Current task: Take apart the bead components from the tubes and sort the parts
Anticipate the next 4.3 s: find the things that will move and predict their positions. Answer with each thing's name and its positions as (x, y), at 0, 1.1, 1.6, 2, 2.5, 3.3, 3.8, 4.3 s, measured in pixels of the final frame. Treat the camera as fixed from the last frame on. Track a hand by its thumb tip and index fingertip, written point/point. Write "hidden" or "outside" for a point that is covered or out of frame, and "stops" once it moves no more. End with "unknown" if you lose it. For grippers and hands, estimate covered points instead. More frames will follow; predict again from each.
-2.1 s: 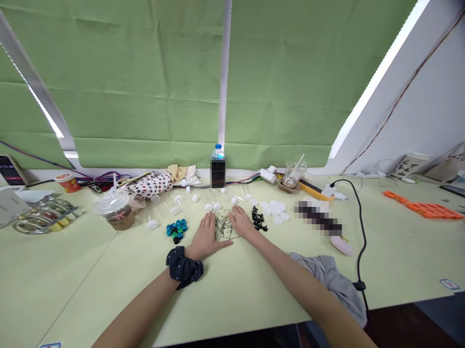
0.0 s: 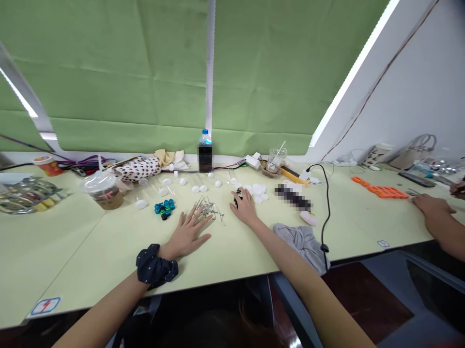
dark round bead: hidden hidden hidden hidden hidden (172, 208) (170, 204) (182, 208)
left hand: (210, 236)/(213, 216) (204, 217)/(206, 204) (168, 208)/(162, 201) (169, 214)/(162, 211) (165, 217)/(163, 211) (175, 211)/(172, 208) (173, 206)/(171, 203) (184, 211)/(182, 206)
right hand: (232, 204)/(233, 193) (225, 204)/(222, 198) (207, 226)/(204, 222) (211, 218)/(209, 213) (218, 213)/(214, 212) (216, 218)/(218, 218) (220, 217)/(219, 219) (211, 219)/(213, 220)

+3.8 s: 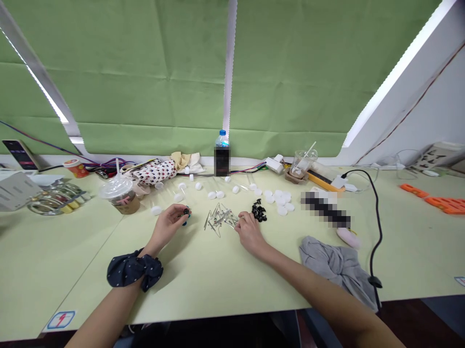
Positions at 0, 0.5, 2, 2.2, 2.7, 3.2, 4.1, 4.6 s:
dark round bead: (186, 212) (198, 217) (203, 223) (217, 222) (231, 231) stops
thin metal pin: hidden hidden hidden (238, 207) (231, 222) stops
left hand: (189, 215)/(187, 210) (200, 221)/(198, 215) (208, 227)/(206, 221) (221, 228)/(220, 222) (234, 237)/(233, 230) stops
right hand: (239, 227)/(238, 230) (230, 230)/(232, 231) (242, 218)/(238, 220) (238, 216)/(237, 217) (233, 223)/(232, 226) stops

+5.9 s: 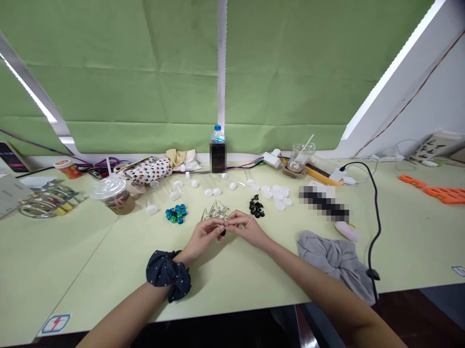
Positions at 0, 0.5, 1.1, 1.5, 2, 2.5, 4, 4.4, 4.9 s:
dark round bead: (223, 232) (206, 216) stops
thin metal pin: (224, 223) (203, 203) stops
left hand: (224, 228)/(229, 226) (206, 213)/(209, 213) stops
right hand: (226, 228)/(222, 226) (241, 217)/(239, 219) (238, 221)/(235, 223) (240, 220)/(237, 223) (240, 222)/(238, 222) (241, 212)/(239, 214) (251, 224)/(245, 224) (250, 226)/(243, 227) (249, 226)/(241, 228)

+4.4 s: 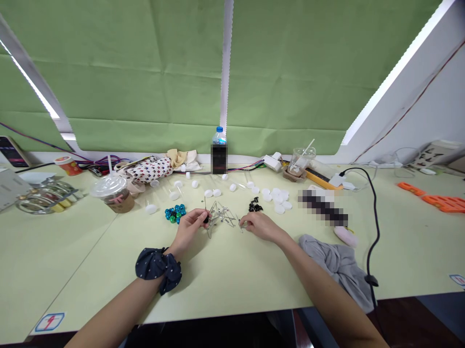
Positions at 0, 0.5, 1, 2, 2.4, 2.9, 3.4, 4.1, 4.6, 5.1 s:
thin metal pin: hidden hidden hidden (239, 228) (239, 228) (239, 228) (239, 228) (239, 227) (231, 219) (218, 217)
right hand: (249, 228)/(242, 229) (248, 228)/(240, 230) (248, 219)/(241, 219) (249, 231)/(241, 232) (248, 231)/(241, 232) (247, 229)/(240, 231) (246, 229)/(240, 232) (246, 226)/(240, 229) (240, 217)/(233, 219) (225, 218)/(216, 218)

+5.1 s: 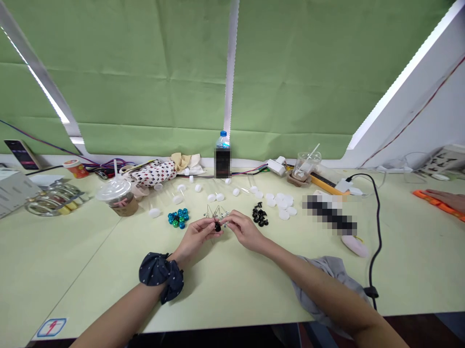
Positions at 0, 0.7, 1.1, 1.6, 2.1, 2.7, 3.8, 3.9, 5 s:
left hand: (214, 225)/(219, 222) (216, 227)/(219, 224) (216, 228)/(219, 225) (216, 227)/(220, 224) (218, 230)/(220, 225) (219, 233)/(219, 225) stops

